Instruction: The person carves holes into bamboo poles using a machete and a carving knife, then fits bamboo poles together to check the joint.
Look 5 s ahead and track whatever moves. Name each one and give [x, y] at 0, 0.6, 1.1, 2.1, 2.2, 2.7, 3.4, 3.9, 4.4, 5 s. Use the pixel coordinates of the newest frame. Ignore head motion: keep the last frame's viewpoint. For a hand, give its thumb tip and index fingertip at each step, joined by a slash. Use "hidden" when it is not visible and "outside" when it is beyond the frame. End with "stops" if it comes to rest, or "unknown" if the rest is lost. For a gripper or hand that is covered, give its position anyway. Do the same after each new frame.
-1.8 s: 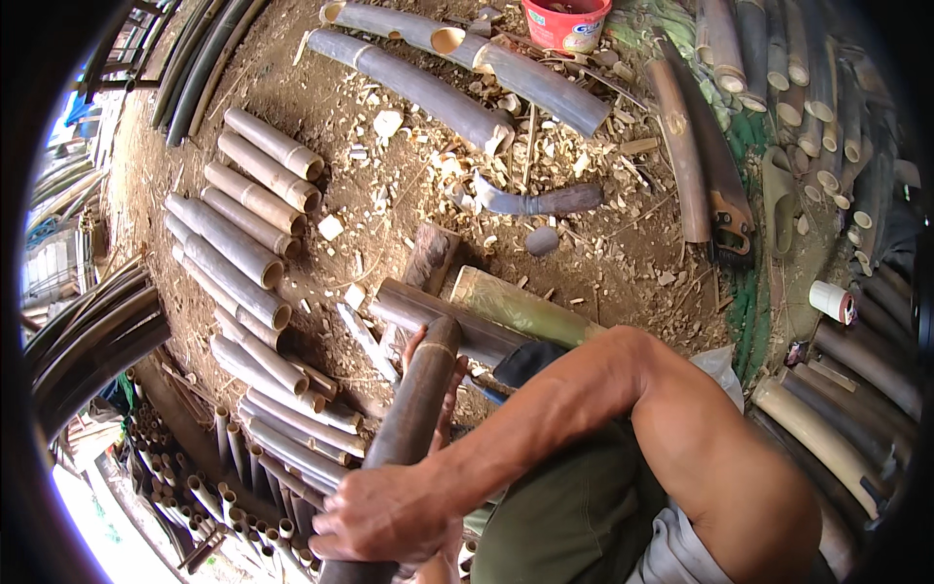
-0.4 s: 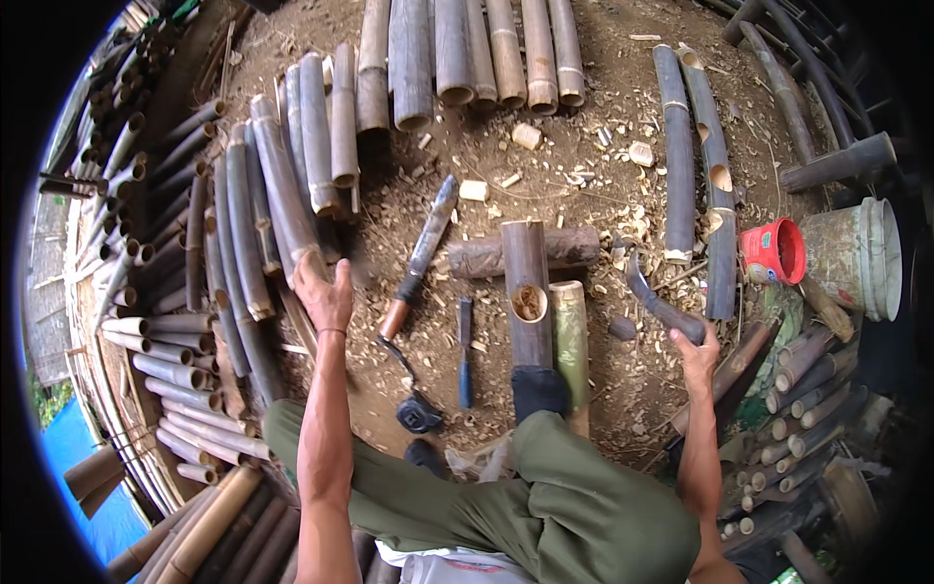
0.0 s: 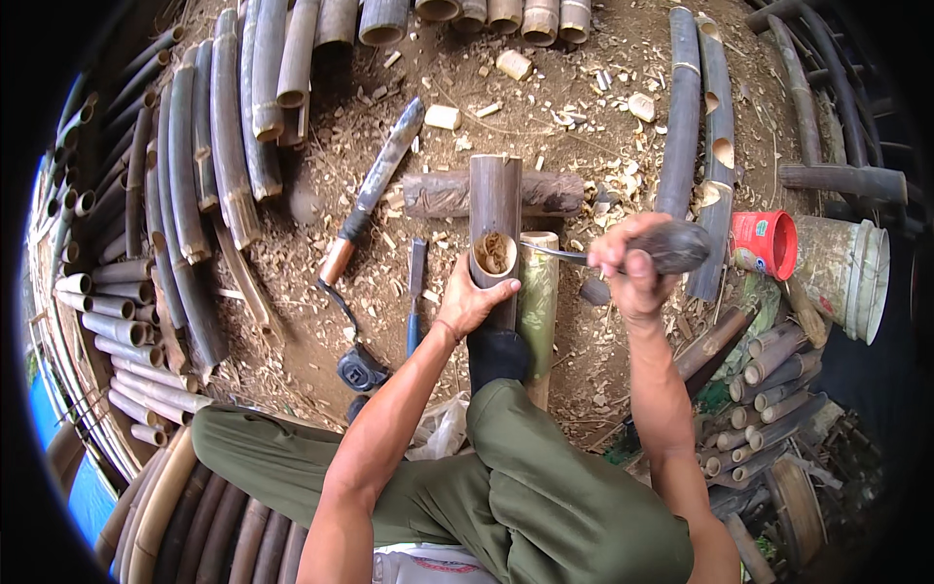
bamboo pole with carved holes: [495, 255] [495, 255] [495, 255] [495, 255] [495, 255] [495, 255] [495, 255] [501, 251] [496, 297] [500, 291]
curved carving knife: [620, 257] [583, 243] [598, 251] [536, 332] [539, 326] [505, 336] [554, 314] [623, 364] stops
left hand: [519, 285]/[489, 248] [521, 283]/[495, 249] [521, 287]/[498, 252] [527, 279]/[499, 259] [527, 278]/[495, 260] [499, 287]/[498, 267] [515, 305]/[479, 271] [525, 294]/[475, 261] [521, 293]/[468, 264] [517, 282]/[474, 268]
right hand: [629, 260]/[633, 223] [583, 248]/[592, 222] [637, 212]/[621, 221] [522, 375]/[518, 366] [526, 370]/[522, 361] [501, 384]/[496, 372] [546, 316]/[539, 308] [590, 387]/[607, 361] [553, 368]/[577, 342] [550, 374]/[573, 346]

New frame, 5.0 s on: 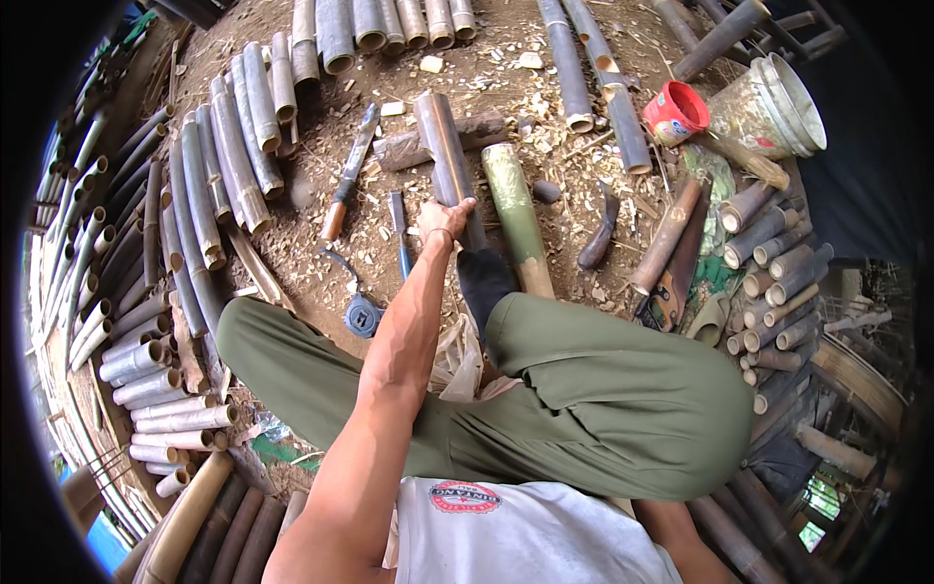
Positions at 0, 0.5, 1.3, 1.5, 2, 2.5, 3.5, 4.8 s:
purple-brown bamboo pole: [235, 158] [235, 158] [235, 158] [235, 158] [216, 133] [233, 133] stops
wooden-handled machete: [350, 171] [331, 187] [696, 103] [655, 110] [532, 148] [522, 157] [509, 147] [542, 137]
green bamboo mallet: [518, 222] [484, 222] [491, 212] stops
gray bamboo pole: [260, 96] [260, 96] [260, 96] [260, 96] [260, 96] [239, 86] [227, 40] [314, 133]
left hand: [475, 202]/[442, 212] [338, 229]/[323, 227] [325, 201]/[314, 207] [281, 221]/[250, 223] [260, 194]/[230, 181] [281, 144]/[258, 152] [231, 95]/[217, 89] [254, 204]/[224, 180]
right hand: [544, 299]/[556, 269] [514, 274]/[522, 231] [719, 95]/[708, 89] [656, 112]/[649, 121] [554, 191]/[564, 172] [549, 205]/[556, 176] [531, 185]/[549, 156] [562, 173]/[553, 160]

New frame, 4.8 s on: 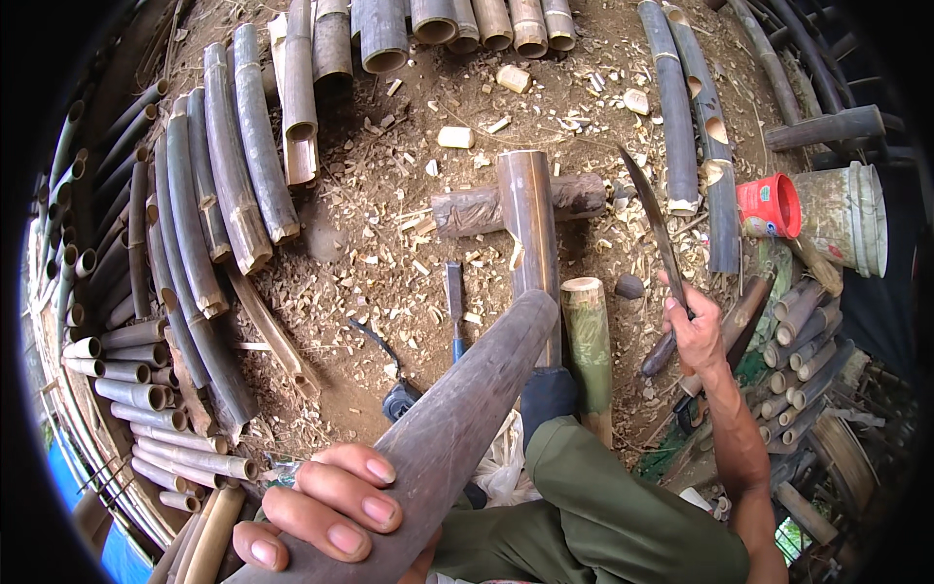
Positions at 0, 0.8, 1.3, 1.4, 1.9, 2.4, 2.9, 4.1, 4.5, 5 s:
wooden-handled machete: [665, 255] [653, 287] [651, 322] [671, 317] [661, 289] [412, 207] [440, 281] [439, 285] [441, 281] [446, 277]
green bamboo mallet: [590, 358] [590, 358] [590, 358] [590, 358] [590, 358] [590, 354] [690, 317] [710, 203] [673, 220] [662, 379]
gray bamboo pole: [430, 445] [493, 459] [456, 468] [335, 444] [262, 86] [267, 110] stops
left hand: outside/[275, 536] outside/[338, 580] outside/[315, 529] [446, 440]/[348, 330] [314, 147]/[283, 128] [421, 272]/[422, 257] [431, 294]/[381, 293] [427, 295]/[393, 284] [432, 297]/[397, 288] [438, 292]/[390, 293]
right hand: [670, 301]/[661, 274] [675, 295]/[680, 286] [677, 326]/[679, 316] [701, 329]/[698, 315] [661, 347]/[691, 290] [578, 394]/[620, 352] [667, 399]/[682, 335] [680, 267]/[729, 181] [665, 286]/[722, 198] [652, 419]/[692, 355]

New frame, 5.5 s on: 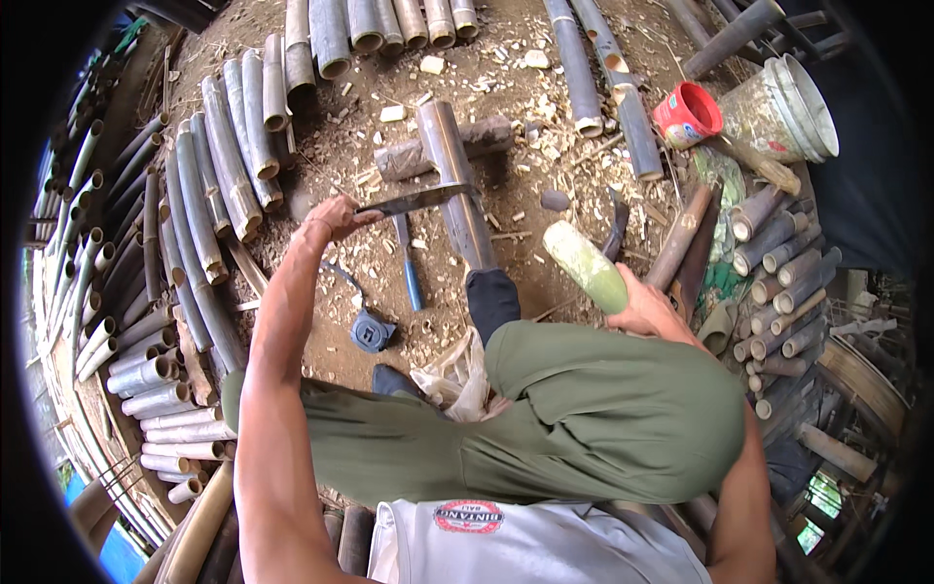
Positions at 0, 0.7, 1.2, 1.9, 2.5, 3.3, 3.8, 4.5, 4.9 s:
wooden-handled machete: [391, 206] [366, 228] [410, 272] [400, 260] [408, 258] [411, 251] [413, 262] [392, 199] [389, 205]
green bamboo mallet: [595, 277] [617, 193] [582, 166] [529, 214] [504, 337] [517, 240] [531, 255] [602, 176] [522, 137]
left hand: [383, 216]/[356, 220] [377, 230]/[355, 235] [376, 287]/[370, 282] [370, 273]/[368, 274] [370, 271]/[368, 269] [376, 262]/[371, 262] [392, 275]/[375, 277] [374, 207]/[343, 217] [374, 212]/[343, 223]
right hand: [614, 322]/[623, 263] [628, 250]/[617, 214] [601, 234]/[601, 174] [556, 228]/[515, 198] [539, 291]/[501, 287] [550, 232]/[511, 213] [585, 271]/[545, 215] [627, 251]/[630, 190] [535, 202]/[558, 122]

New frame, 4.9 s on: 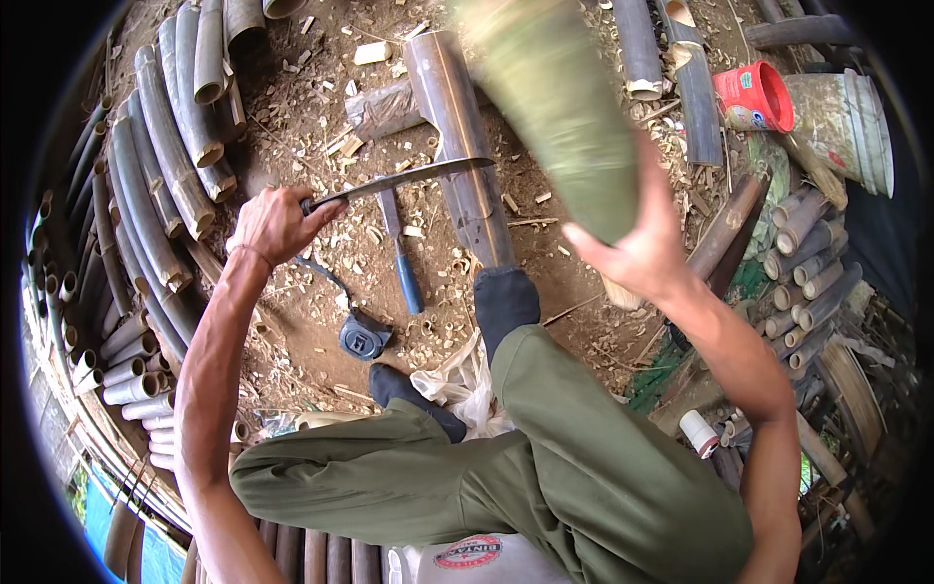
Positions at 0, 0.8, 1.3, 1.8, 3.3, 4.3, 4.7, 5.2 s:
curved carving knife: [666, 224] [666, 224] [666, 224] [666, 224] [666, 224] [654, 235] [680, 240] [530, 103]
wooden-handled machete: [365, 188] [371, 187] [376, 206] [338, 265] [326, 193] [318, 137] stops
green bamboo mallet: [576, 131] [508, 171] [516, 143] [494, 258] [612, 293] [548, 267] stops
left hand: [345, 206]/[308, 217] [354, 203]/[315, 215] [356, 229]/[325, 232] [351, 267]/[337, 254] [326, 214]/[312, 219] [397, 232]/[377, 231] [415, 230]/[407, 227] [511, 223]/[582, 227]
right hand: [578, 225]/[636, 119] [542, 237]/[547, 132] [551, 225]/[569, 106] [580, 261]/[551, 191] [635, 326]/[656, 256] [636, 220]/[658, 215] [660, 235]/[658, 222] [571, 230]/[560, 206]

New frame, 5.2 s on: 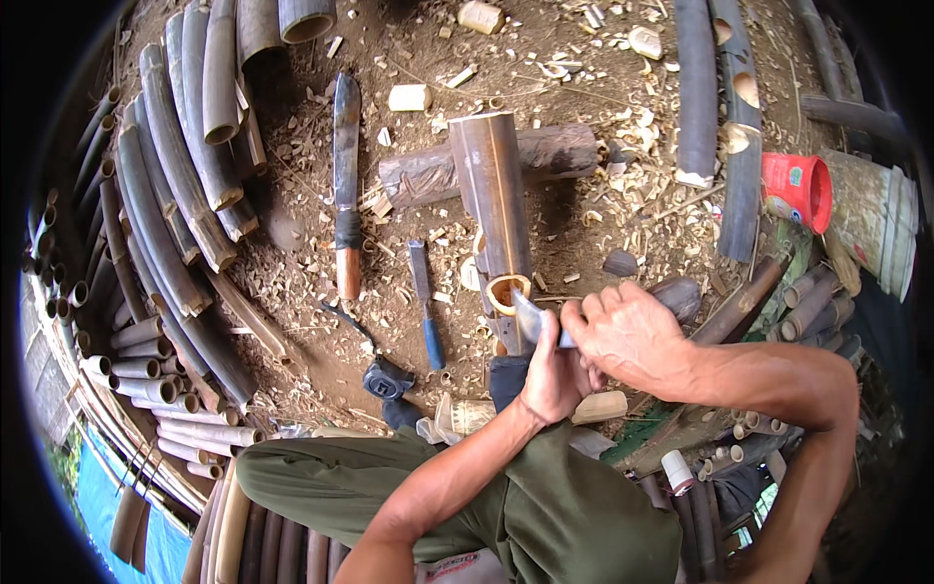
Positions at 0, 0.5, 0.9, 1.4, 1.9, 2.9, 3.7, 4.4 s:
curved carving knife: [591, 321] [513, 338] [538, 303] [563, 350] [461, 337] [516, 331] [465, 367] [467, 365]
left hand: [538, 315]/[603, 327] [516, 331]/[502, 364] [544, 305]/[564, 304] [568, 369]/[568, 352] [431, 381]/[416, 361] [460, 333]/[453, 330] [413, 383]/[424, 364] [418, 389]/[428, 365]
right hand: [593, 337]/[587, 312] [500, 377]/[511, 341] [580, 338]/[564, 312] [553, 352]/[565, 334] [455, 322]/[438, 351] [517, 307]/[488, 308] [484, 350]/[459, 349] [488, 353]/[468, 348]

